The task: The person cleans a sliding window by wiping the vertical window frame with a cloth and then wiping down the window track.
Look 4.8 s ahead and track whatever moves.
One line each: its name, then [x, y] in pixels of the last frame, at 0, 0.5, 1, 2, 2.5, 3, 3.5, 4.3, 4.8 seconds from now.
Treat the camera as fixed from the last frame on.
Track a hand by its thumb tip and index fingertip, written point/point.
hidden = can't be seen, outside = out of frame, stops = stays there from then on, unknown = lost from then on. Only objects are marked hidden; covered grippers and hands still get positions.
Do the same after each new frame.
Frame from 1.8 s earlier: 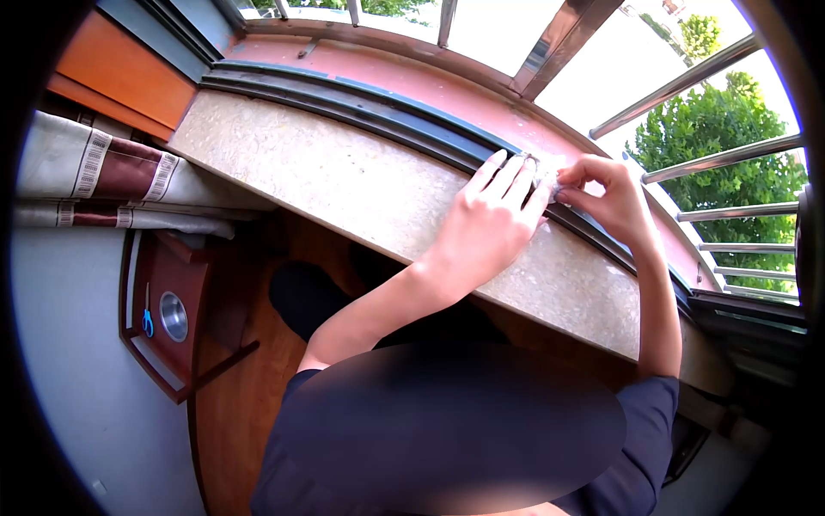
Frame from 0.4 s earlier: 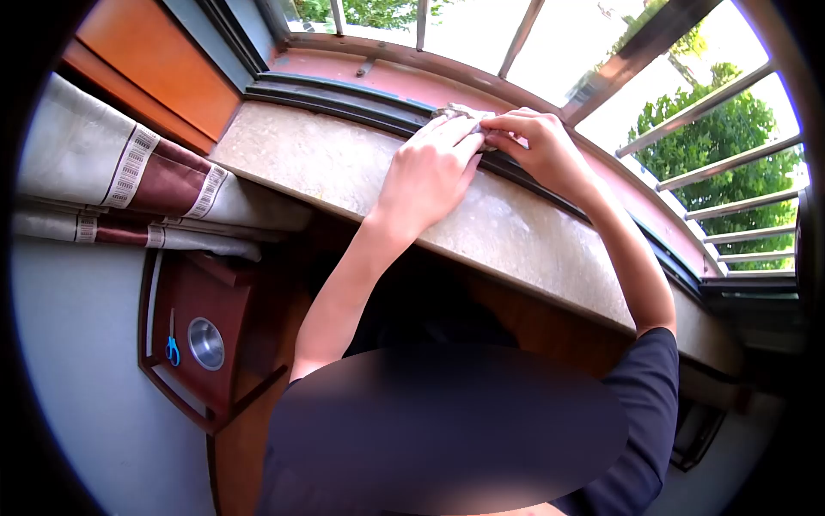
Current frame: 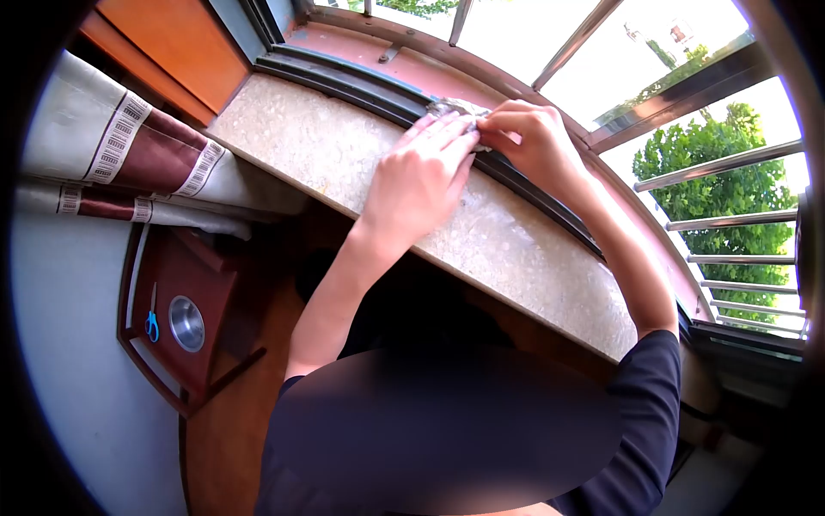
crumpled gray-white cloth: [460, 117] [387, 81] [423, 89] [488, 120] [515, 139] [526, 152] [512, 145] [515, 140] [529, 120]
left hand: [470, 155]/[475, 131] [399, 104]/[401, 87] [456, 143]/[459, 110] [468, 132]/[449, 105] [487, 150]/[488, 137] [476, 146]/[474, 132] [484, 112]/[481, 103] [495, 140]/[492, 106] [543, 136]/[523, 103]
right hand: [482, 137]/[480, 124] [412, 95]/[415, 90] [473, 113]/[469, 101] [522, 168]/[509, 158] [529, 162]/[546, 134] [580, 145]/[578, 147] [534, 141]/[540, 110] [515, 153]/[513, 112] [542, 117]/[540, 96]

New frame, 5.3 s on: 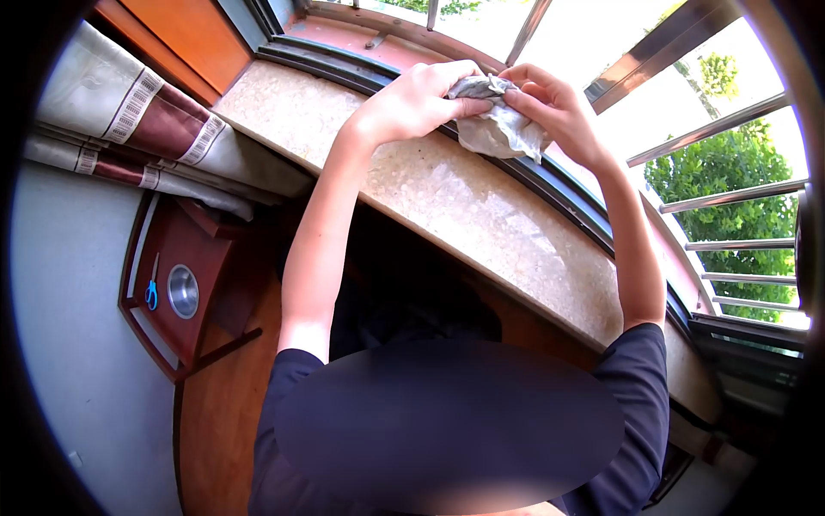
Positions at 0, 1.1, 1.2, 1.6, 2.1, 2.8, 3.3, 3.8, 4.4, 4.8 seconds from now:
crumpled gray-white cloth: [496, 120] [454, 108] [431, 98] [369, 68] [417, 92] [350, 64] [301, 48] [299, 47] [377, 76] [276, 42]
left hand: [485, 111]/[481, 90] [443, 125]/[447, 107] [424, 113]/[428, 96] [356, 75]/[353, 62] [420, 126]/[419, 89] [339, 68]/[336, 59] [290, 50]/[288, 40] [287, 51]/[292, 42] [368, 84]/[365, 73] [271, 49]/[270, 43]
right hand: [506, 94]/[497, 83] [479, 122]/[457, 110] [458, 111]/[440, 101] [384, 67]/[363, 58] [454, 108]/[432, 93] [373, 69]/[352, 62] [320, 47]/[303, 46] [315, 51]/[303, 47] [406, 83]/[381, 71] [295, 42]/[281, 39]

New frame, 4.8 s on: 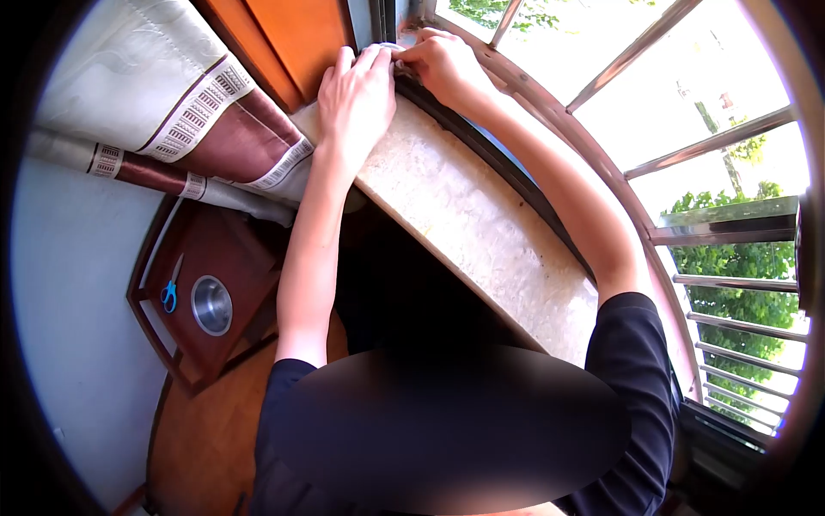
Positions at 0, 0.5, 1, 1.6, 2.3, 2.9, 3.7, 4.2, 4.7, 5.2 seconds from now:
crumpled gray-white cloth: [393, 57] [496, 137] [468, 116] [473, 116] [397, 57] [485, 117] [397, 55] [555, 185] [439, 87] [514, 146]
left hand: [390, 67]/[387, 56] [490, 156]/[491, 138] [457, 142]/[454, 127] [457, 127]/[458, 115] [406, 88]/[403, 58] [467, 136]/[481, 112] [384, 74]/[392, 52] [536, 197]/[542, 187] [416, 98]/[431, 75] [487, 150]/[501, 136]
right hand: [414, 64]/[396, 53] [530, 159]/[507, 141] [489, 150]/[467, 132] [491, 131]/[473, 113] [430, 73]/[411, 62] [510, 135]/[497, 125] [415, 63]/[412, 60] [569, 197]/[558, 176] [459, 89]/[455, 90] [529, 156]/[524, 157]

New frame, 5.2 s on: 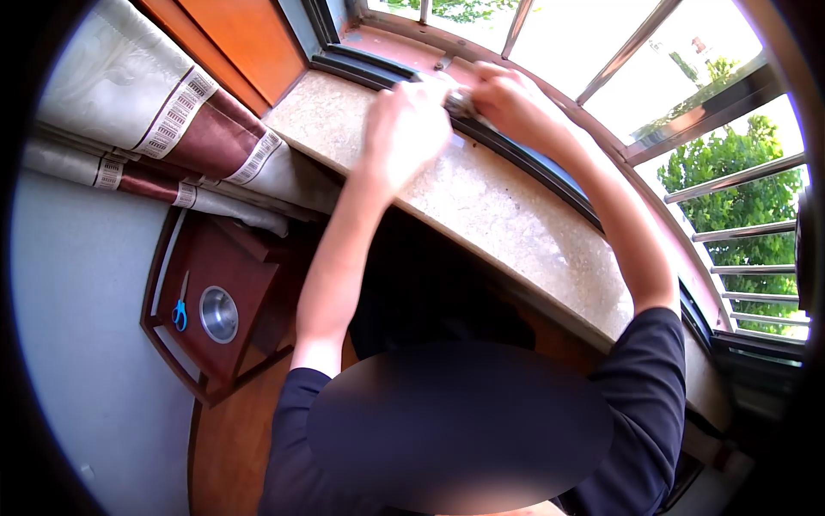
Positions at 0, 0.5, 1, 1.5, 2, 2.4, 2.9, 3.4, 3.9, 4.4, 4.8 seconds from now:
crumpled gray-white cloth: [455, 97] [541, 153] [542, 151] [601, 199] [595, 195] [527, 145] [611, 207] [537, 151] [544, 152] [640, 239] [636, 234]
left hand: [429, 105]/[441, 91] [527, 166]/[540, 144] [535, 165]/[541, 144] [592, 205]/[596, 195] [591, 200]/[594, 176] [517, 135]/[521, 121] [602, 205]/[604, 197] [527, 142]/[530, 136] [534, 147]/[536, 139] [635, 233]/[634, 225] [632, 227]/[635, 215]
right hand: [472, 103]/[469, 105] [563, 160]/[549, 143] [570, 162]/[554, 141] [616, 207]/[606, 195] [607, 195]/[596, 182] [541, 142]/[526, 135] [625, 217]/[611, 197] [557, 154]/[543, 147] [567, 161]/[556, 160] [649, 243]/[645, 227] [649, 241]/[646, 225]

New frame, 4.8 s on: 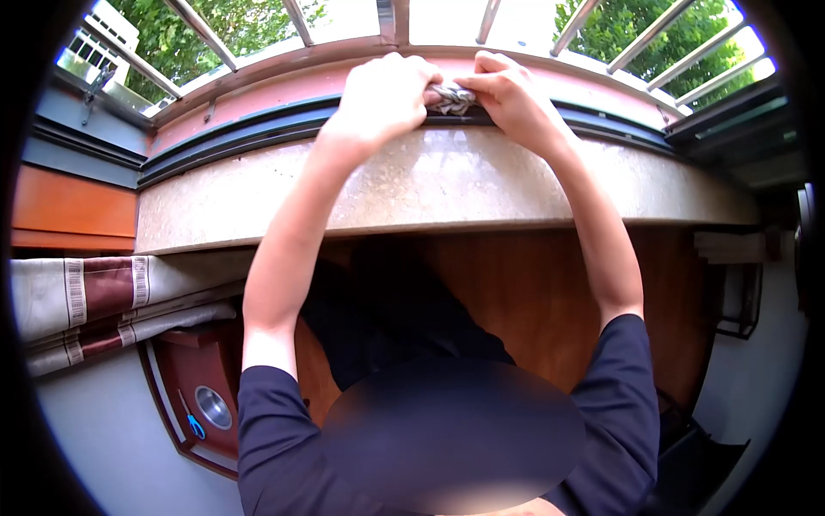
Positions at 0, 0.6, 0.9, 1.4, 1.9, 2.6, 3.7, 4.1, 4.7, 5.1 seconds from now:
crumpled gray-white cloth: [450, 97] [448, 97] [446, 95] [474, 97] [574, 110] [572, 109] [630, 124] [655, 135] [641, 127] [657, 135]
left hand: [434, 95]/[435, 81] [434, 95]/[440, 81] [435, 102]/[440, 80] [460, 101]/[472, 88] [563, 109]/[561, 104] [565, 110]/[566, 103] [624, 124]/[626, 120] [646, 126]/[651, 127] [634, 127]/[636, 125] [646, 128]/[650, 130]
right hand: [472, 91]/[455, 80] [477, 97]/[459, 84] [458, 101]/[462, 83] [490, 98]/[483, 88] [579, 113]/[574, 98] [581, 113]/[575, 102] [639, 127]/[634, 115] [666, 137]/[663, 127] [650, 135]/[651, 131] [660, 144]/[661, 134]

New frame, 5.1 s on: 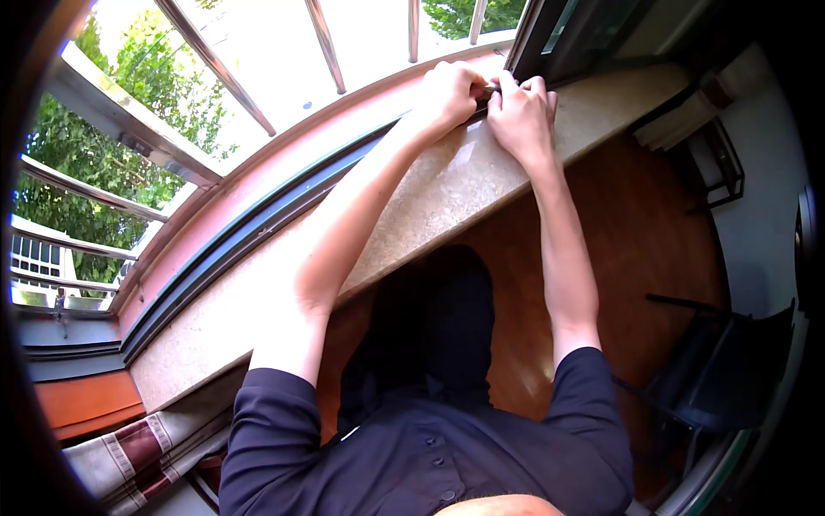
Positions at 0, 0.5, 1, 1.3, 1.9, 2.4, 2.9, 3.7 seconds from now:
crumpled gray-white cloth: [490, 88] [370, 141] [340, 158] [339, 162] [341, 155] [344, 158] [343, 158] [387, 133]
left hand: [474, 90]/[482, 87] [348, 158]/[356, 142] [321, 170]/[327, 155] [321, 173]/[326, 157] [318, 171]/[323, 151] [326, 175]/[325, 157] [340, 183]/[328, 149] [380, 151]/[370, 154]
right hand: [496, 96]/[496, 83] [377, 154]/[375, 136] [346, 154]/[347, 136] [344, 152]/[349, 142] [349, 147]/[349, 132] [360, 140]/[353, 130] [348, 161]/[354, 132] [403, 127]/[387, 116]

